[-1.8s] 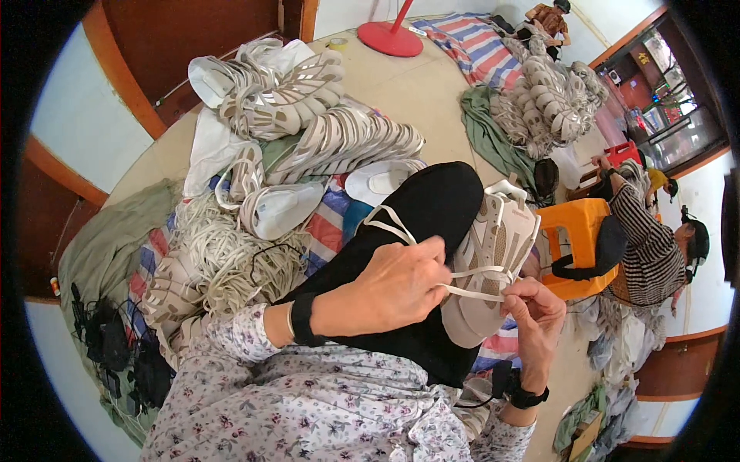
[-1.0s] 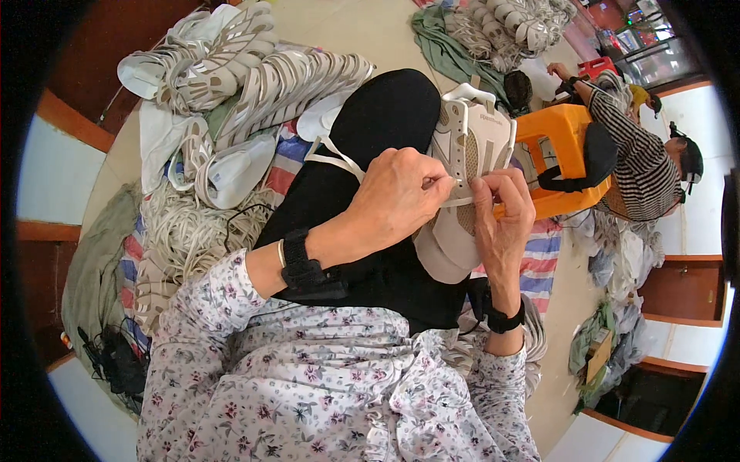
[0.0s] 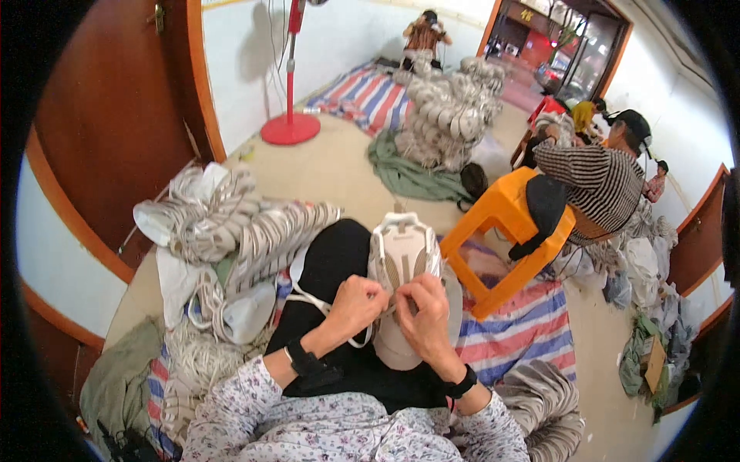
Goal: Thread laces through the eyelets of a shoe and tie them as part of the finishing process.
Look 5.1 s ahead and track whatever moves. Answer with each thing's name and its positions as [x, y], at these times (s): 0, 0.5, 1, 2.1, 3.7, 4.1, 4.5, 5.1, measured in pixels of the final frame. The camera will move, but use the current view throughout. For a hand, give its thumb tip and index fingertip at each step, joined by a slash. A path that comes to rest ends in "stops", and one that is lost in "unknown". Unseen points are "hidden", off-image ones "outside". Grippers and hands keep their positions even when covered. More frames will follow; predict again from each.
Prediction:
flat cream shoelace: [384, 312] [380, 305] [367, 318] [388, 310] [392, 302] [395, 299] stops
left hand: [387, 293]/[383, 303] [389, 298]/[380, 300] [383, 292]/[380, 281] [394, 299]/[389, 289] [374, 257]/[383, 268] [374, 254]/[379, 266] [385, 259]/[390, 268] [392, 246]/[401, 249]
right hand: [400, 296]/[404, 295] [402, 283]/[402, 281] [400, 290]/[396, 286] [416, 264]/[413, 261] [442, 288]/[445, 289] [441, 280]/[445, 284] [437, 282]/[443, 286] [442, 180]/[444, 185]

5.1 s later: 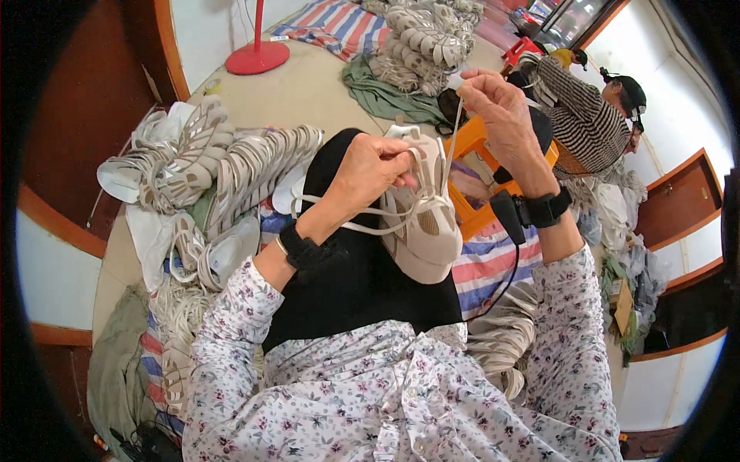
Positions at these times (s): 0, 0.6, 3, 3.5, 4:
flat cream shoelace: [416, 206] [441, 197] [412, 188] [430, 172] [454, 151]
left hand: [414, 155]/[421, 159] [470, 98]/[474, 110] unknown
right hand: [464, 93]/[463, 99] [490, 82]/[483, 82] [440, 194]/[438, 188] [440, 172]/[432, 152] [526, 89]/[508, 89]

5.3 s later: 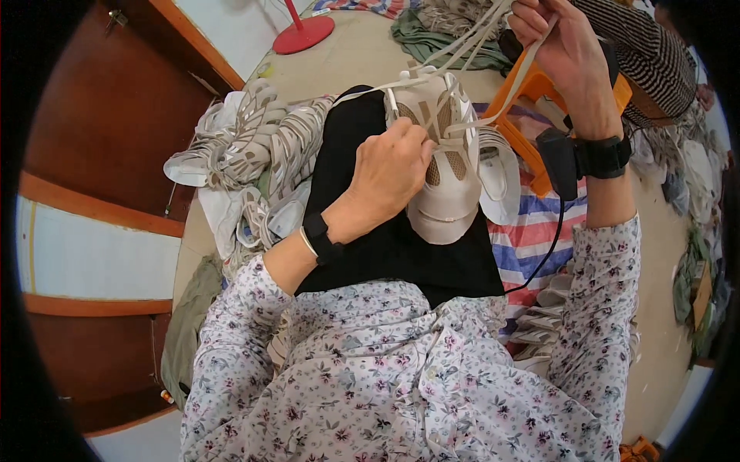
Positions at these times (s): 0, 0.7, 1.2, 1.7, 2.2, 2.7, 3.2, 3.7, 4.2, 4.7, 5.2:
flat cream shoelace: [462, 104] [464, 87] [458, 100] [468, 97] [461, 101] [452, 123] [425, 136] [427, 145] [427, 128] [434, 133] [434, 137]
left hand: [425, 147]/[422, 144] [435, 144]/[426, 141] [422, 156]/[419, 150] [465, 104]/[477, 100] [422, 111]/[424, 130] [303, 123]/[308, 136] [147, 187]/[146, 186] [78, 218]/[77, 207] [49, 214]/[45, 196] [386, 115]/[392, 124] [395, 134]/[397, 145]
right hand: outside outside outside outside outside [615, 56]/[603, 45] [670, 184]/[669, 187] [656, 233]/[653, 245] [484, 119]/[477, 118] [480, 128]/[480, 133] [478, 125]/[481, 130]

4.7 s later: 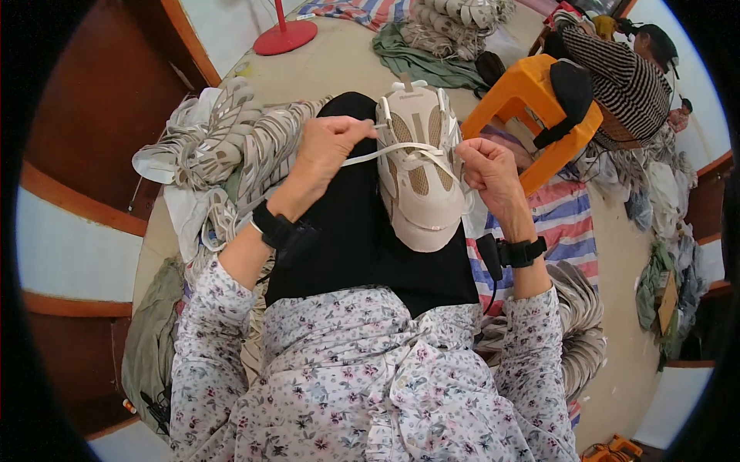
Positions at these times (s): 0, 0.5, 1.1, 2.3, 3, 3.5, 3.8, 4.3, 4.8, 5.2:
beige sneaker upper: [421, 166] [421, 166] [418, 171] [417, 169] [413, 174] [407, 180] [405, 178] [409, 176] stops
flat cream shoelace: [416, 149] [415, 152] [402, 158] [387, 168] [438, 175] [426, 176] [423, 173] [410, 153] [401, 159] [399, 159]
left hand: [370, 127]/[374, 136] [376, 146]/[377, 158] [388, 153]/[383, 165] [374, 123]/[376, 122] [433, 144]/[440, 140] [432, 147]/[430, 145] [423, 157]/[421, 158] [223, 89]/[224, 87] [174, 145]/[175, 143] [181, 149]/[181, 149]
right hand: [462, 147]/[461, 152] [460, 144]/[462, 149] [416, 135]/[414, 130] [408, 156]/[401, 148] [472, 148]/[467, 152] [444, 162]/[445, 163] [445, 163]/[446, 166] [511, 106]/[510, 108] [426, 172]/[432, 164] [422, 166]/[429, 161]

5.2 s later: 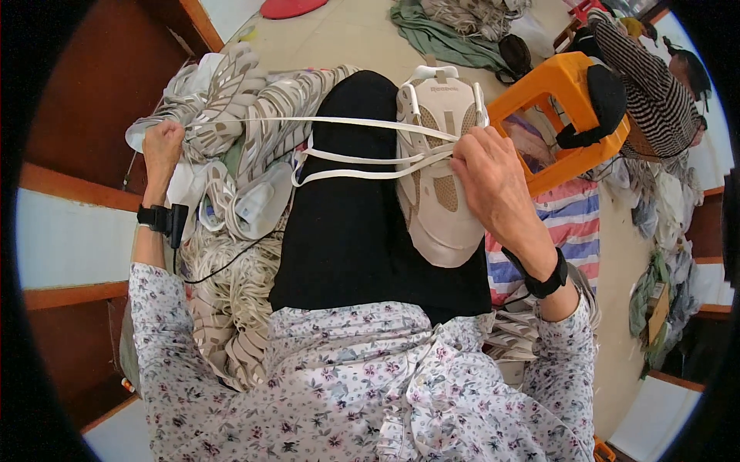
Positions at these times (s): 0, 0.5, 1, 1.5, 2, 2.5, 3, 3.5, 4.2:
flat cream shoelace: [425, 150] [435, 152] [438, 152] [437, 150] [440, 150] [447, 148] stops
left hand: [177, 125]/[177, 125] [145, 139]/[145, 141] [78, 180]/[77, 183] [321, 163]/[337, 158] [403, 151]/[393, 151] [401, 156]/[400, 164] [395, 153]/[399, 150] [413, 136]/[418, 121] [420, 129]/[407, 125]
right hand: [454, 164]/[463, 161] [478, 152]/[478, 150] [480, 147]/[481, 143] [484, 143]/[488, 140] [479, 131]/[479, 135] [503, 113]/[496, 115] [650, 147]/[649, 137] [526, 153]/[525, 137] [485, 131]/[482, 129]

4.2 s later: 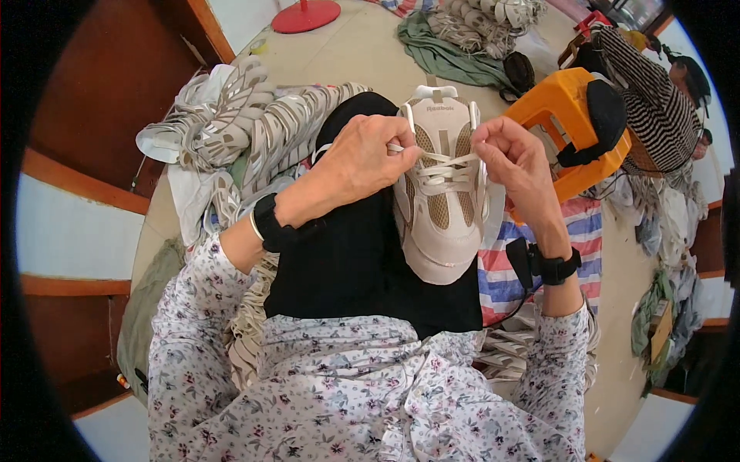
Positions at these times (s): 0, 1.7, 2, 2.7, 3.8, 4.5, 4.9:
flat cream shoelace: [442, 169] [452, 135] [439, 165] [440, 163] [439, 172] [430, 178] [447, 163]
right hand: [478, 150]/[475, 148] [684, 225]/[683, 214] [672, 280]/[679, 275] [497, 164]/[487, 160] [484, 156]/[487, 155] [430, 156]/[428, 149] [517, 121]/[521, 122]

